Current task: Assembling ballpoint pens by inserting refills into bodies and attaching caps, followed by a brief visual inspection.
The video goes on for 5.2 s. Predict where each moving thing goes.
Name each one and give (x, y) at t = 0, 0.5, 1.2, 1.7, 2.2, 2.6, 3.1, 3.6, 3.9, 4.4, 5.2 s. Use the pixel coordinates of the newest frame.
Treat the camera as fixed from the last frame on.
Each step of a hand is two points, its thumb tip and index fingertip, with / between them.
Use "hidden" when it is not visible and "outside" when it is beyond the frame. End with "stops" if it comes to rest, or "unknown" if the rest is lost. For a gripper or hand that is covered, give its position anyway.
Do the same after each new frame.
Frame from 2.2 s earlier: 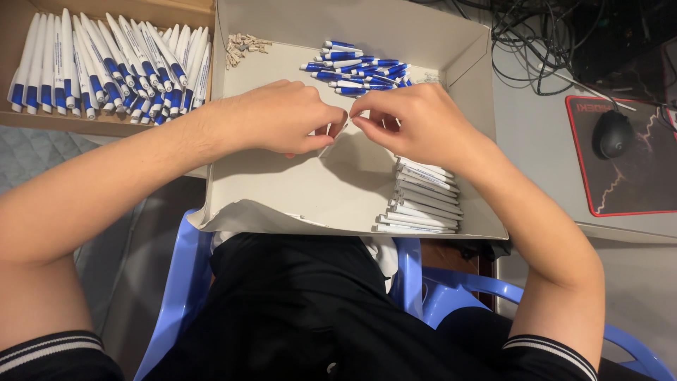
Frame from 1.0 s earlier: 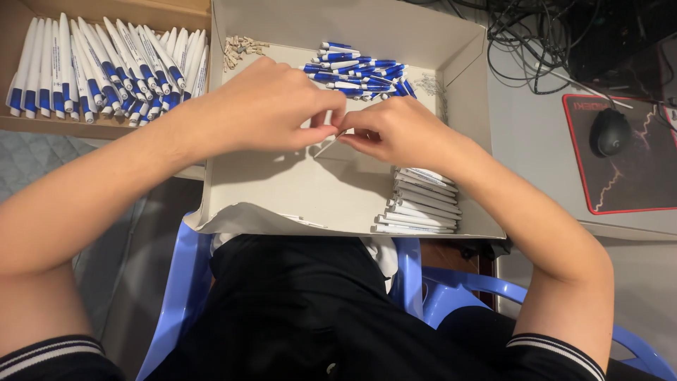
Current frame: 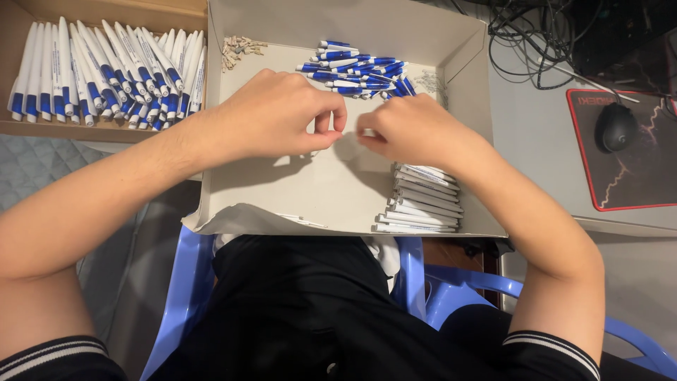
thin white ink refill: (316, 151) (317, 151) (321, 145) (321, 147) (322, 148) (316, 149) (326, 107) (336, 105) (340, 100) (347, 91) (372, 114)
white pen barrel: hidden hidden hidden hidden (365, 122) (360, 121) (358, 114) (357, 115) (354, 115) (356, 116) (344, 145)
left hand: (331, 131)/(329, 133) (326, 138)/(329, 137) (331, 131)/(325, 132) (330, 138)/(327, 137) (333, 139)/(332, 138) (330, 134)/(333, 134) (326, 108)/(328, 108) (329, 107)/(351, 87) (351, 103)/(367, 72) (307, 21)/(300, 25) (231, 36)/(233, 50)
right hand: (368, 135)/(380, 144) (398, 154)/(401, 152) (409, 140)/(405, 151) (373, 124)/(369, 122) (359, 130)/(351, 120) (361, 124)/(345, 117) (362, 120)/(347, 109) (360, 121)/(357, 112) (357, 120)/(359, 117) (357, 120)/(354, 117) (351, 142)/(349, 135)

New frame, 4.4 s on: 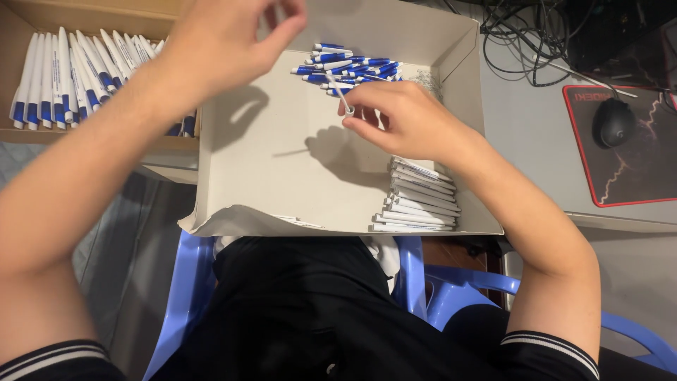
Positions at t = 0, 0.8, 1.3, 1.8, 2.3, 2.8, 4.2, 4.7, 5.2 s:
thin white ink refill: (338, 92) (364, 114) hidden hidden hidden hidden hidden hidden hidden
white pen barrel: (348, 116) (337, 145) (337, 146) (337, 145) (335, 145) (336, 147) (335, 147) (342, 131) hidden
left hand: (297, 24)/(290, 28) (225, 42)/(228, 55) (233, 47)/(236, 57) (257, 53)/(257, 59) (335, 120)/(337, 121) (350, 131)/(354, 131) (332, 126)/(324, 139) (327, 129)/(330, 136) (342, 137)/(337, 129)
right hand: (349, 121)/(346, 117) (344, 142)/(342, 136) (344, 143)/(343, 137) (342, 147)/(336, 140) (339, 151)/(339, 147) (339, 155)/(346, 156) (360, 131)/(358, 123) (386, 84)/(384, 81) (377, 89)/(382, 84)

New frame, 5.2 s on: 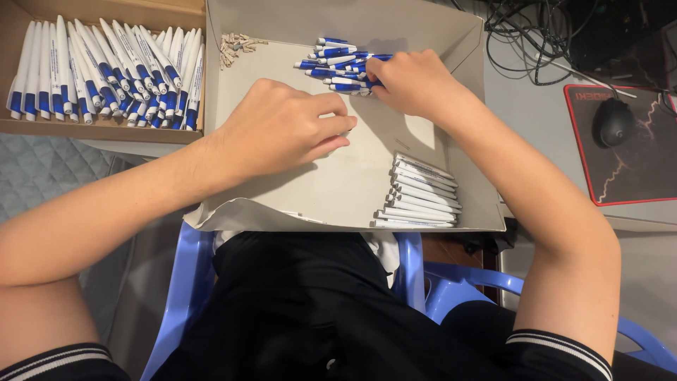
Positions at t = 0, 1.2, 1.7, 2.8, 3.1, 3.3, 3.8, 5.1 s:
white pen barrel: hidden (344, 128) (343, 131) (341, 102) (352, 157) (349, 159) (339, 152) (344, 146)
blue and white pen cap with clip: hidden (362, 111) (356, 119) (387, 95) (400, 158) (395, 165) (386, 154) (389, 148)
left hand: (346, 133)/(341, 124) (346, 137)/(341, 122) (344, 136)/(339, 125) (319, 110)/(321, 111) (320, 158)/(327, 150) (319, 165)/(325, 154) (311, 160)/(320, 152) (315, 151)/(323, 142)
right hand: (380, 84)/(385, 80) (366, 116)/(370, 103) (359, 127)/(356, 114) (392, 105)/(394, 95) (404, 166)/(399, 145) (412, 175)/(398, 146) (402, 158)/(402, 156) (408, 148)/(402, 147)

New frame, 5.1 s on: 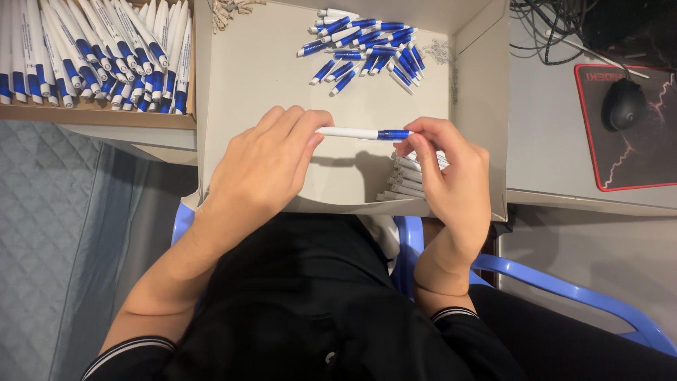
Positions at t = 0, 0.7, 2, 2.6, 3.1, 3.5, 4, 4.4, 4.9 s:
white pen barrel: (347, 132) (347, 115) (348, 124) (351, 132) (349, 127) stops
blue and white pen cap with clip: (395, 134) (395, 116) (395, 132) (391, 136) (401, 133) (397, 132) (400, 129) (391, 132) (400, 129)
left hand: (316, 137)/(324, 128) (314, 121)/(323, 112) (319, 129)/(325, 120) (321, 134)/(330, 125) (320, 130)/(327, 123) stops
right hand: (415, 135)/(408, 133) (414, 121)/(401, 114) (400, 135)/(389, 120) (409, 136)/(383, 128) (397, 140)/(393, 124) (398, 136)/(388, 131) (401, 137)/(397, 127) (401, 132)/(392, 133) (401, 133)/(396, 124)

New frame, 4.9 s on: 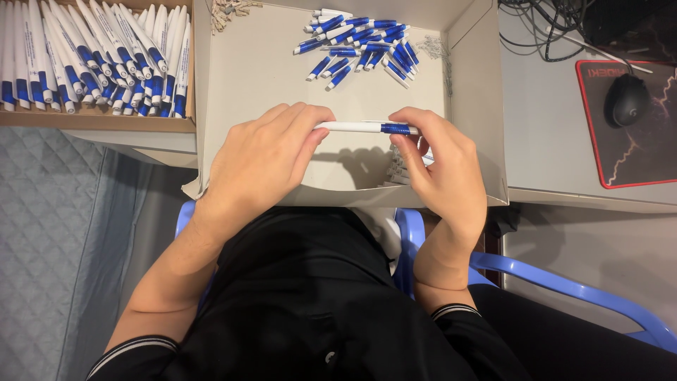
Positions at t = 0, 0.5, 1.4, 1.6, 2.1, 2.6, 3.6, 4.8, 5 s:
blue and white pen cap with clip: (398, 129) (394, 133) (390, 135) (396, 128) (393, 136) (391, 132) (391, 137) stops
left hand: (321, 131)/(323, 123) (322, 134)/(325, 125) (322, 134)/(324, 125) (321, 130)/(323, 123) (323, 133)/(324, 124) (320, 128)/(323, 121) (322, 130)/(321, 125) (331, 139)/(330, 127) (331, 140)/(326, 135)
right hand: (399, 134)/(394, 124) (401, 133)/(397, 141) (399, 134)/(398, 146) (393, 137)/(393, 126) (394, 136)/(394, 139) (390, 139)/(389, 130) (387, 141)/(389, 131) (388, 141)/(389, 135) (382, 144)/(383, 138)

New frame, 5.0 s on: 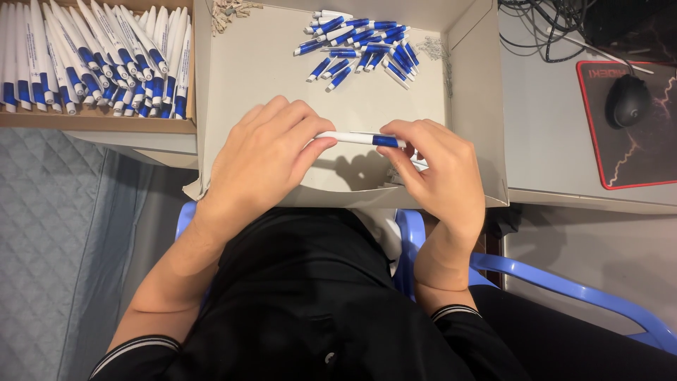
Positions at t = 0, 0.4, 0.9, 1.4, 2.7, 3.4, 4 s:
white pen barrel: (344, 137) (341, 144) (342, 142) (215, 70) hidden hidden hidden
blue and white pen cap with clip: (387, 141) (385, 146) (386, 147) (259, 76) hidden hidden hidden
left hand: (332, 141)/(326, 135) (334, 146)/(321, 143) (336, 144)/(330, 135) (207, 67)/(196, 62) (244, 50)/(245, 53) (267, 173)/(266, 175) (280, 148)/(277, 154)
right hand: (382, 144)/(384, 138) (384, 146)/(387, 148) (387, 146)/(388, 150) (371, 166)/(381, 160) (373, 163)/(380, 164) (375, 161)/(377, 161) (441, 122)/(440, 132)

